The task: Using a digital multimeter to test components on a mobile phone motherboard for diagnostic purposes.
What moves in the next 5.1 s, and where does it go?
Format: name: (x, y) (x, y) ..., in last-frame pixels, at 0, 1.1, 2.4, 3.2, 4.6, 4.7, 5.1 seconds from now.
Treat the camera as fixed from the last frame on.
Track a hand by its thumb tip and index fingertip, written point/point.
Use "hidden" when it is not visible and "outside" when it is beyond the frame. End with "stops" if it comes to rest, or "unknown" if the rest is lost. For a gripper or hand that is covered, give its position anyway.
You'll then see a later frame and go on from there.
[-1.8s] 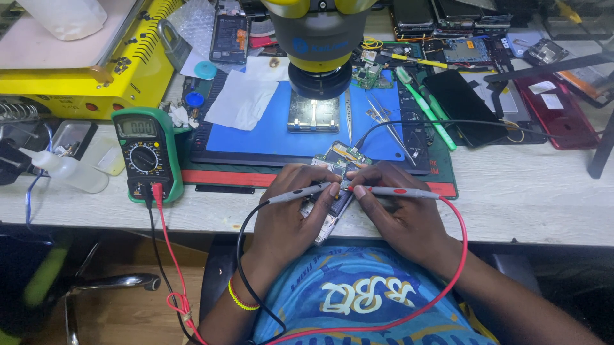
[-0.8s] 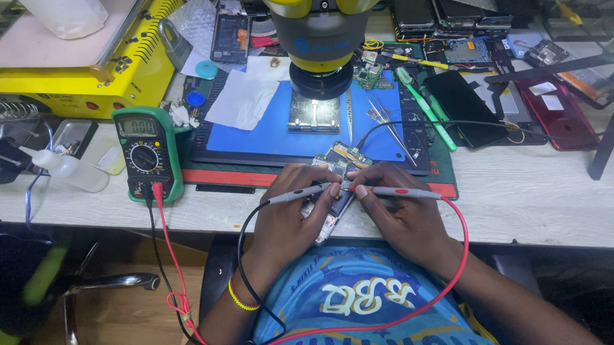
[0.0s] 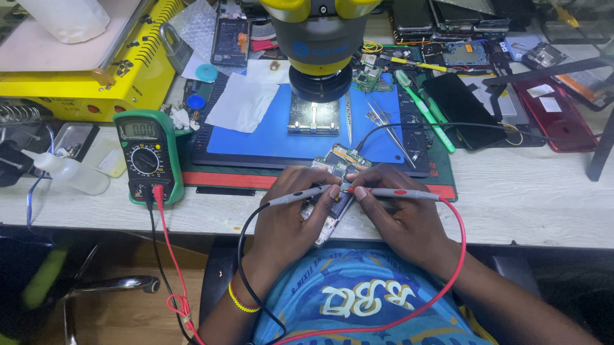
gray multimeter probe with black lead: (300, 195) (300, 194) (295, 194) (287, 190) stops
left hand: (336, 188)/(336, 181) (335, 189)/(336, 181) (331, 185)/(333, 177) (316, 177)/(321, 170) (321, 175)/(324, 169) stops

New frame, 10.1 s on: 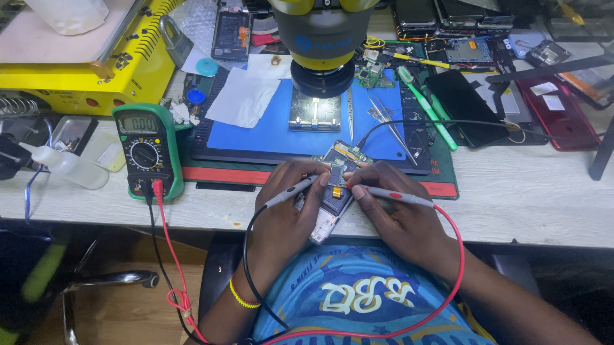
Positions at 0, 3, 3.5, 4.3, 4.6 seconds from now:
gray multimeter probe with red tip and lead: (390, 195) hidden hidden (449, 195) (417, 177)

